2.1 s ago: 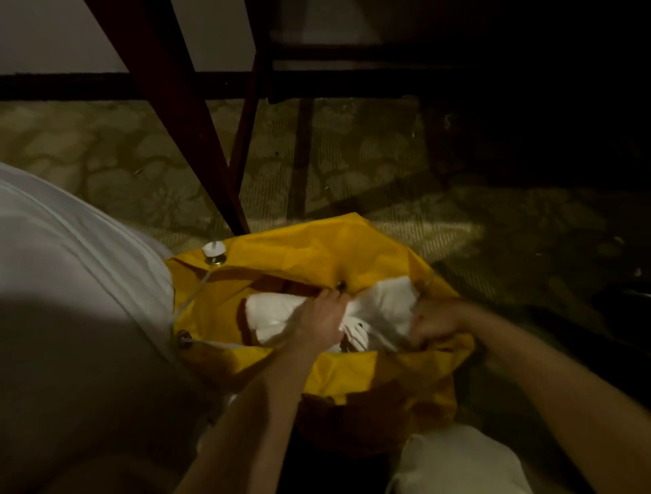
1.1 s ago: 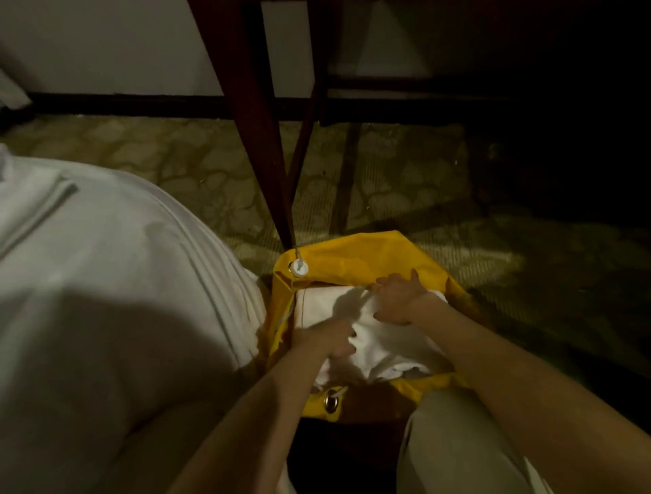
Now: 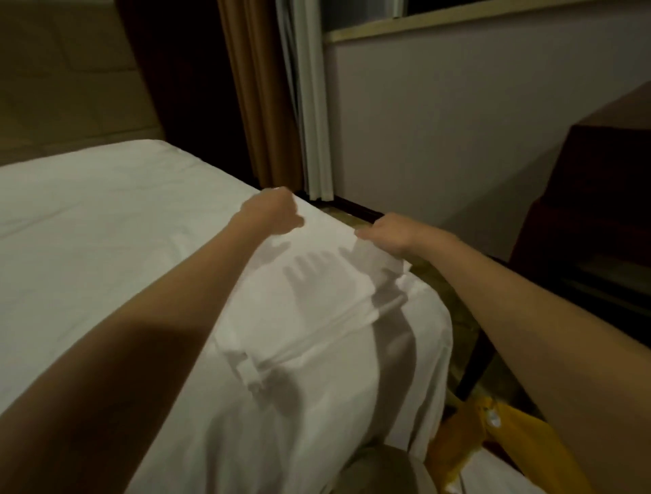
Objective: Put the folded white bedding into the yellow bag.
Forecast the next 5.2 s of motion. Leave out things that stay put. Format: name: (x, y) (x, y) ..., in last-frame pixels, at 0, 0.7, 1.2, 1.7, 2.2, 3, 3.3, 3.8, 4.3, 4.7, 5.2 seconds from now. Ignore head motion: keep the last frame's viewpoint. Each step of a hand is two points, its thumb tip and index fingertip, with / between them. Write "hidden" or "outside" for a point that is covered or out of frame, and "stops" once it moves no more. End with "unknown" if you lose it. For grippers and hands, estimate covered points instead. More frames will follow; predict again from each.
folded white bedding: (310, 280) (277, 276) (269, 278) (357, 292) (364, 302) (358, 296) (375, 304) (545, 338) outside outside outside
left hand: (300, 219)/(291, 210) (218, 263)/(193, 277) (211, 245)/(198, 254) (235, 236)/(208, 249) (283, 252)/(283, 259) (272, 260)/(259, 280) (311, 257)/(309, 259) (484, 291)/(485, 285) (630, 433)/outside outside outside/(548, 470)
right hand: (352, 228)/(367, 245) (337, 245)/(339, 235) (313, 231)/(306, 228) (418, 254)/(416, 241) (416, 251)/(421, 243) (373, 252)/(375, 222) (411, 239)/(395, 218) (554, 289)/(528, 266) (606, 471)/outside outside outside

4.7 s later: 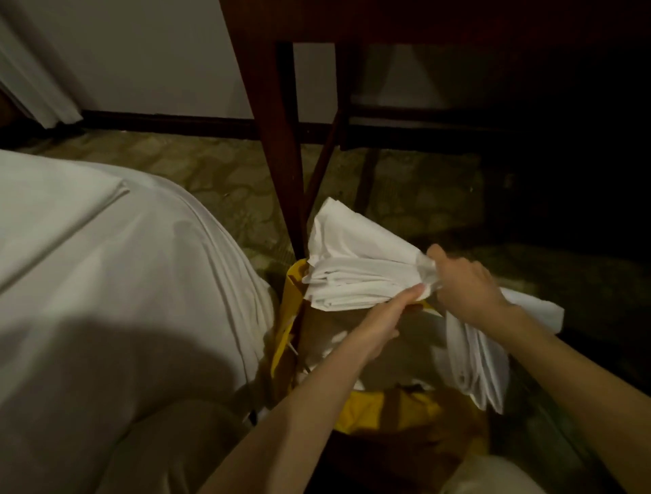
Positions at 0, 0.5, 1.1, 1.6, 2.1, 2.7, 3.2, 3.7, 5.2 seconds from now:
folded white bedding: (422, 280) (414, 327) (382, 342) (378, 335) (381, 333) (385, 334) (351, 345) stops
folded white bedding: (41, 209) (41, 209) (41, 209) (41, 209) (41, 209) (41, 209) (41, 209) (41, 209) outside
left hand: (425, 284)/(417, 285) (366, 339)/(358, 292) (334, 353)/(350, 339) (340, 388)/(330, 384) (355, 379)/(360, 316) (342, 379)/(340, 352) (318, 263)/(327, 259) outside outside
right hand: (430, 283)/(429, 255) (413, 302)/(395, 291) (362, 337)/(364, 322) (382, 316)/(381, 304) (375, 348)/(385, 315) (397, 386)/(391, 364) (327, 286)/(330, 253) outside outside

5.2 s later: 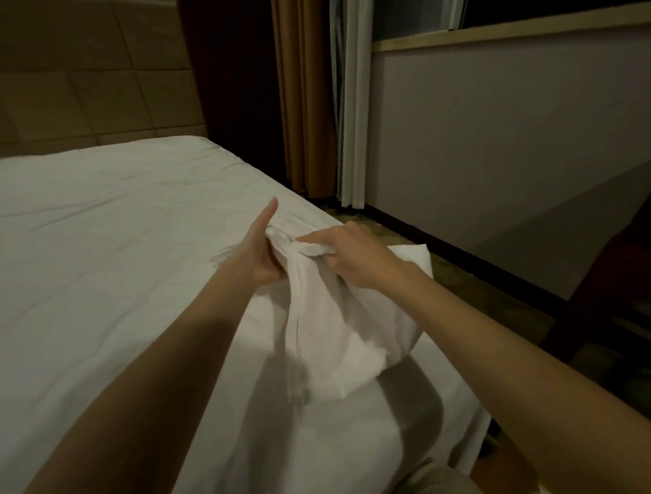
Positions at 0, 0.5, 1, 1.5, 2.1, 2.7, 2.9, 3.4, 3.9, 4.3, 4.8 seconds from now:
folded white bedding: (336, 311) (498, 271) outside outside outside outside outside outside outside outside outside
left hand: (283, 202)/(307, 234) (504, 228)/(509, 227) outside outside outside outside outside outside outside outside outside
right hand: (327, 246)/(296, 233) (501, 269)/(506, 225) outside outside outside outside outside outside outside outside outside

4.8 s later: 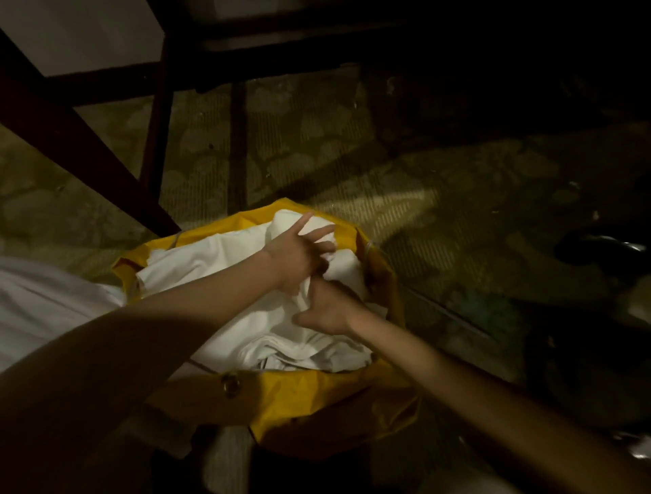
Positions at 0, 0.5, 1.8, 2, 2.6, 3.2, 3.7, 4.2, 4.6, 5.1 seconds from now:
yellow drawstring bag: (295, 392) (295, 392) (297, 391) (300, 392) (306, 383) (304, 386) (304, 386) (292, 389) (299, 389) (283, 423)
folded white bedding: (275, 300) (257, 301) (256, 296) (262, 292) (261, 297) (268, 297) (261, 303) (263, 305) (266, 305) (269, 332)
left hand: (306, 285)/(324, 269) (279, 304)/(290, 261) (295, 299)/(309, 283) (305, 288)/(317, 281) (343, 278)/(332, 291) (270, 292)/(264, 292) (227, 275)/(229, 256) (203, 253)/(209, 242) (196, 244)/(201, 243) (208, 222)/(208, 223)
right hand: (290, 315)/(303, 283) (289, 310)/(325, 292) (408, 330)/(408, 329) (400, 355)/(402, 359) (377, 313)/(400, 316) (262, 267)/(269, 216) (263, 275)/(275, 281) (261, 276)/(253, 252) (249, 286)/(243, 269) (239, 229)/(255, 221)

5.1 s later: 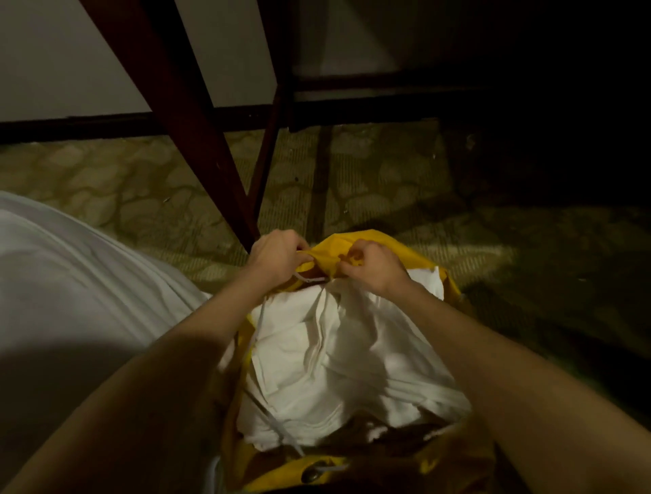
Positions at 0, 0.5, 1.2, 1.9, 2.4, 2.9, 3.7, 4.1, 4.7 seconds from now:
yellow drawstring bag: (366, 463) (362, 482) (365, 479) (371, 480) (379, 481) (372, 475) (376, 472) (378, 474) (376, 468)
left hand: (312, 251)/(309, 252) (300, 248)/(299, 249) (335, 241)/(328, 243) (375, 232)/(366, 230) (371, 217)/(360, 213) (367, 221)/(358, 219) (418, 207)/(414, 204) (446, 234)/(451, 200) (442, 268)/(437, 261)
right hand: (337, 262)/(349, 256) (354, 253)/(349, 252) (387, 258)/(386, 252) (413, 251)/(423, 242) (442, 222)/(444, 225) (453, 248)/(459, 255) (456, 250)/(476, 265) (484, 222)/(491, 241) (451, 262)/(443, 264)

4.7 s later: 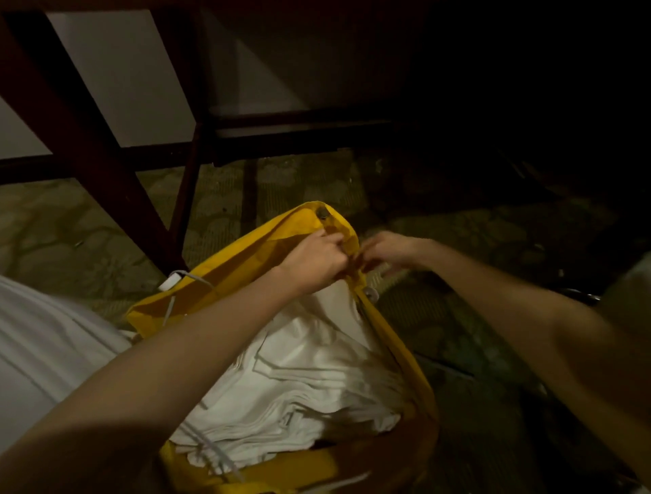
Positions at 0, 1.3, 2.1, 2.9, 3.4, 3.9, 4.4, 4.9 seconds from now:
yellow drawstring bag: (310, 463) (315, 458) (322, 456) (321, 446) (317, 447) (313, 445) (309, 444) (304, 422)
left hand: (349, 268)/(347, 263) (181, 300)/(192, 283) (207, 189)/(225, 194) (278, 205)/(297, 208) (289, 212)/(301, 214) (288, 203)/(300, 209) (300, 173)/(312, 177) (291, 252)/(297, 256)
right hand: (357, 262)/(352, 265) (297, 215)/(309, 216) (298, 273)/(308, 277) (295, 190)/(285, 186) (310, 209)/(306, 209) (298, 201)/(312, 201) (265, 222)/(253, 224) (275, 147)/(276, 161)

